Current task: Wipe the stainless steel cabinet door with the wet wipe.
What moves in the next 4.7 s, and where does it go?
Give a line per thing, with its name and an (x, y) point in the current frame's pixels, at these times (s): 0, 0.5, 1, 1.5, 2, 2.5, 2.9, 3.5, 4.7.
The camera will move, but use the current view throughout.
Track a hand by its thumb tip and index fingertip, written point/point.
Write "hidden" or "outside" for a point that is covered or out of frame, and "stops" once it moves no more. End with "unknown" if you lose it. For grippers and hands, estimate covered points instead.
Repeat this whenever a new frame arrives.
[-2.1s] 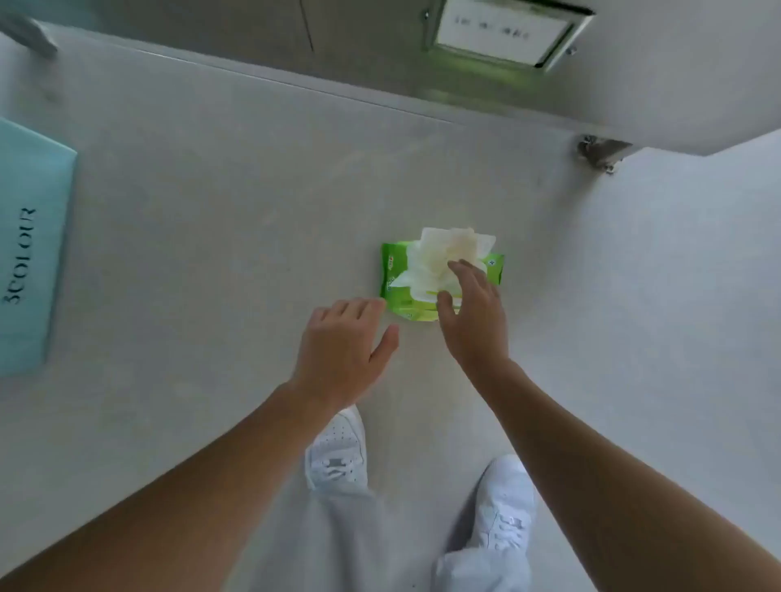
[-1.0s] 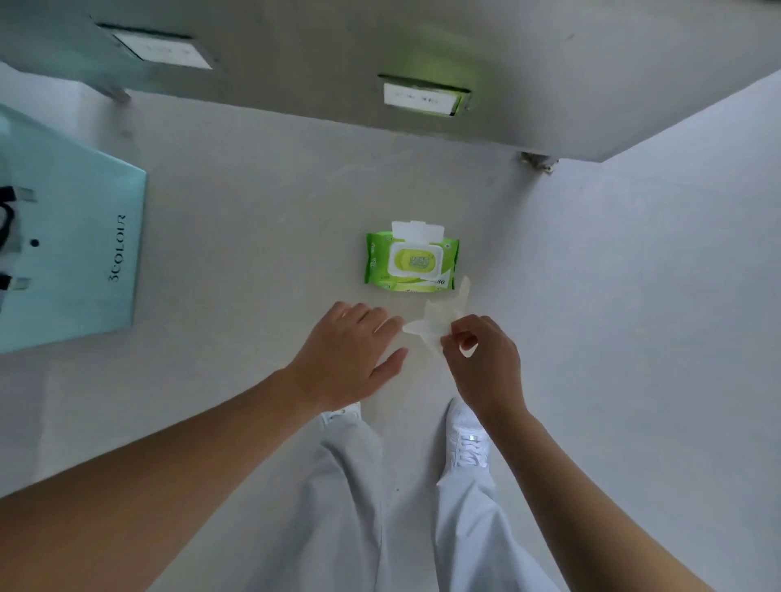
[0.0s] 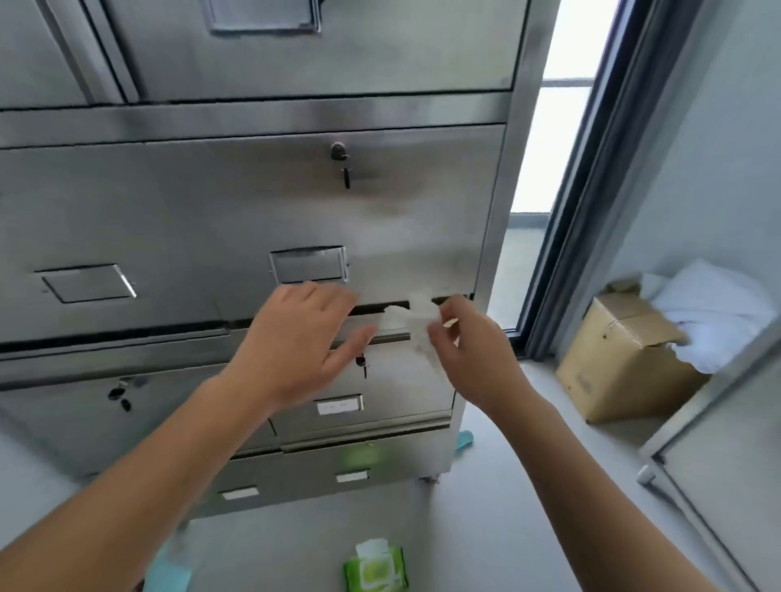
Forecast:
white wet wipe: (415, 326) outside outside outside outside outside outside outside outside
left hand: (370, 322)/(352, 304) outside outside outside outside outside outside outside outside
right hand: (431, 320)/(436, 325) outside unknown

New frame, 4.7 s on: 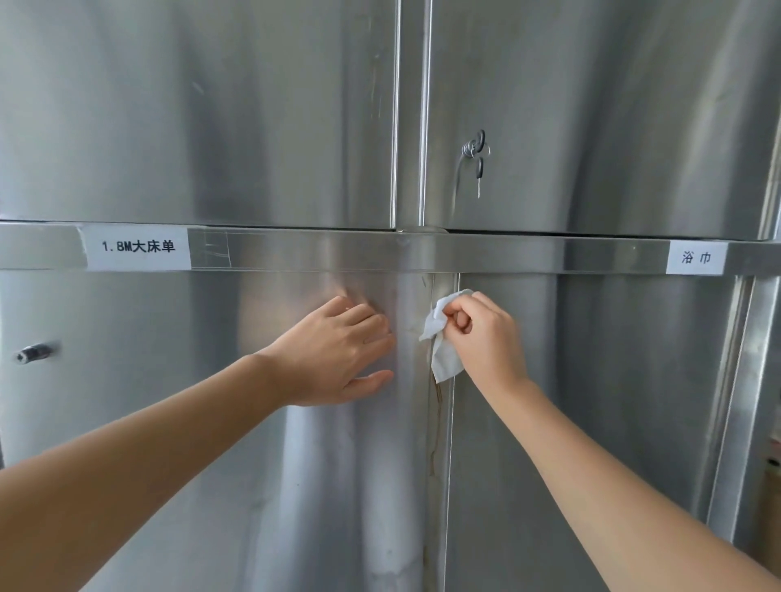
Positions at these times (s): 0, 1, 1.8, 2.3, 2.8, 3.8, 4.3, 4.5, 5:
white wet wipe: (442, 334) (437, 382) (433, 382) (430, 485) (432, 399) (427, 516) (431, 424) (428, 454) (423, 572)
left hand: (390, 365)/(377, 339) (403, 423)/(384, 400) (387, 407)/(372, 388) (392, 446)/(374, 430) (402, 449)/(381, 434) (392, 502)/(374, 483) (394, 497)/(376, 478) (394, 510)/(374, 491) outside/(376, 575)
right hand: (456, 325)/(449, 323) (455, 371)/(455, 377) (443, 365)/(455, 374) (442, 458)/(446, 466) (446, 380)/(449, 395) (438, 504)/(436, 517) (438, 412)/(436, 415) (439, 444)/(438, 455) (437, 562)/(432, 563)

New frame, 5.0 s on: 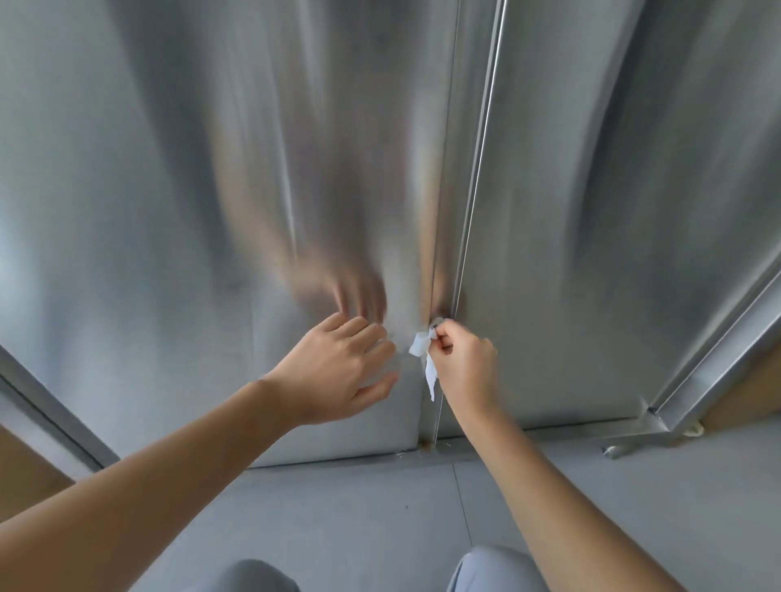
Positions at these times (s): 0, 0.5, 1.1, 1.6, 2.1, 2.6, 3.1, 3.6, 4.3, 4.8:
white wet wipe: (427, 354) (424, 406) (427, 392) (421, 412) (425, 377) (426, 375) (427, 357) (424, 381) (424, 399) (441, 480)
left hand: (392, 367)/(376, 354) (383, 428)/(375, 416) (392, 434)/(386, 423) (394, 440)/(385, 429) (391, 445)/(382, 434) (385, 447)/(377, 436) (387, 438)/(380, 428) (383, 435)/(376, 425) (389, 449)/(382, 440) (388, 472)/(377, 466)
right hand: (442, 346)/(437, 346) (435, 399)/(426, 408) (435, 383)/(429, 390) (432, 403)/(429, 414) (435, 369)/(424, 373) (436, 369)/(427, 370) (439, 361)/(429, 358) (431, 383)/(424, 385) (433, 391)/(433, 408) (443, 466)/(448, 472)

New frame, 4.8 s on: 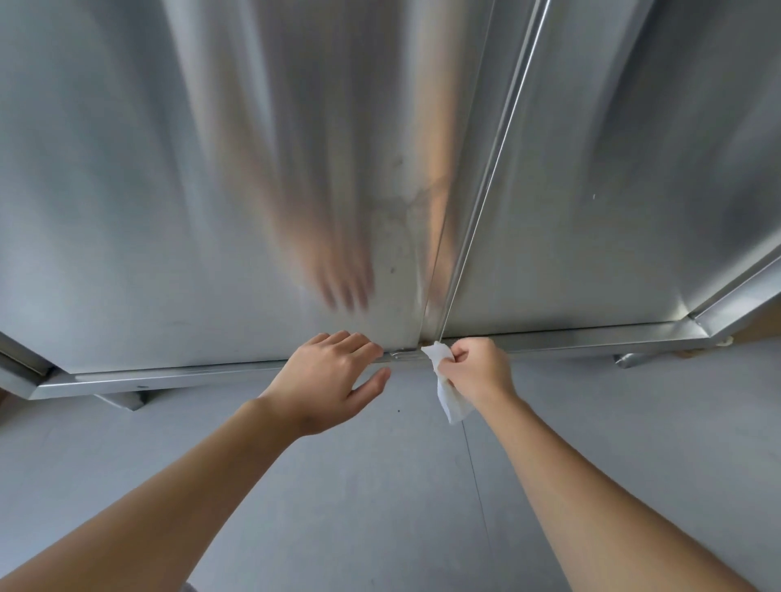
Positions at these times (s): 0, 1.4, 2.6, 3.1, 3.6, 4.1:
white wet wipe: (447, 381) (415, 366) (423, 366) (428, 359) (433, 368) (423, 363)
right hand: (450, 365)/(457, 371) (436, 358)/(431, 361) (434, 350)/(440, 353) (426, 371)/(422, 347) (444, 375)/(433, 364) (434, 348)/(429, 341)

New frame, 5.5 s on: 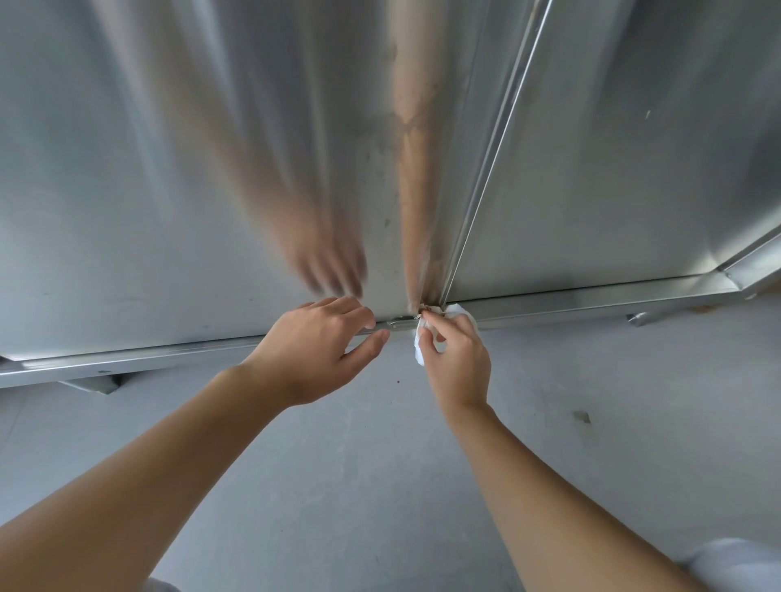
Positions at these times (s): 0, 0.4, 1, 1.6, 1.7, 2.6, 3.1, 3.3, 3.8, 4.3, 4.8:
white wet wipe: (434, 332) (430, 330) (424, 334) (409, 332) (404, 333) (452, 395) hidden hidden hidden hidden hidden
left hand: (383, 329)/(366, 335) (384, 324)/(368, 332) (398, 324)/(380, 331) (388, 327)/(372, 333) (387, 328)/(371, 333) (371, 408)/(331, 405) unknown
right hand: (426, 330)/(421, 311) (433, 334)/(423, 317) (434, 338)/(429, 319) (427, 317)/(424, 321) (426, 316)/(427, 313) (478, 382)/(473, 387) unknown

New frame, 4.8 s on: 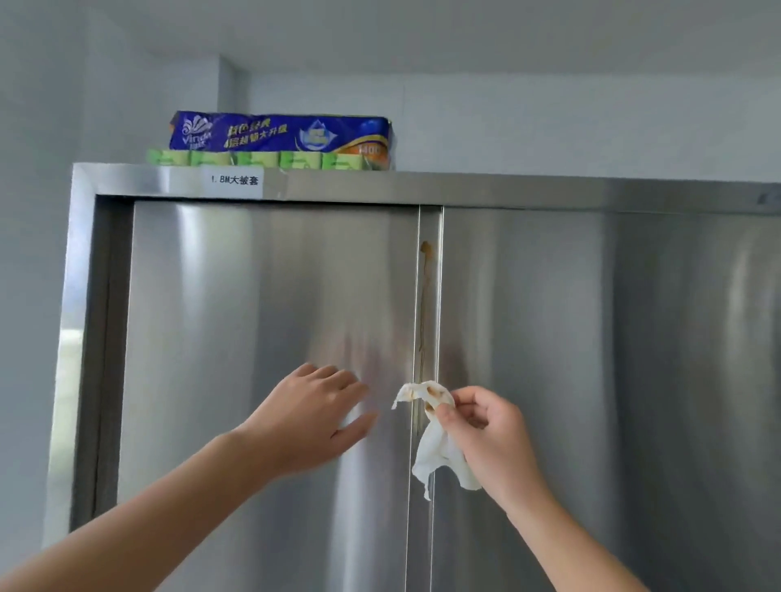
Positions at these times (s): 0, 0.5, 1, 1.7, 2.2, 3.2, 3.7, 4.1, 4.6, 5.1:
white wet wipe: (437, 437) (434, 319) (431, 284) (426, 261) (421, 261) (423, 288) (423, 258) (420, 321) (424, 290) (426, 313)
left hand: (374, 408)/(357, 404) (392, 289)/(387, 293) (389, 282)/(371, 285) (392, 266)/(377, 268) (389, 265)/(374, 267) (378, 288)/(364, 293) (379, 289)/(366, 294) (374, 294)/(361, 298) (376, 296)/(363, 302) (388, 312)/(371, 314)
right hand: (440, 405)/(442, 413) (441, 300)/(440, 302) (440, 264)/(433, 258) (434, 248)/(436, 247) (431, 244)/(429, 249) (434, 265)/(432, 270) (436, 235)/(431, 238) (434, 298)/(427, 302) (431, 267)/(429, 270) (435, 288)/(430, 292)

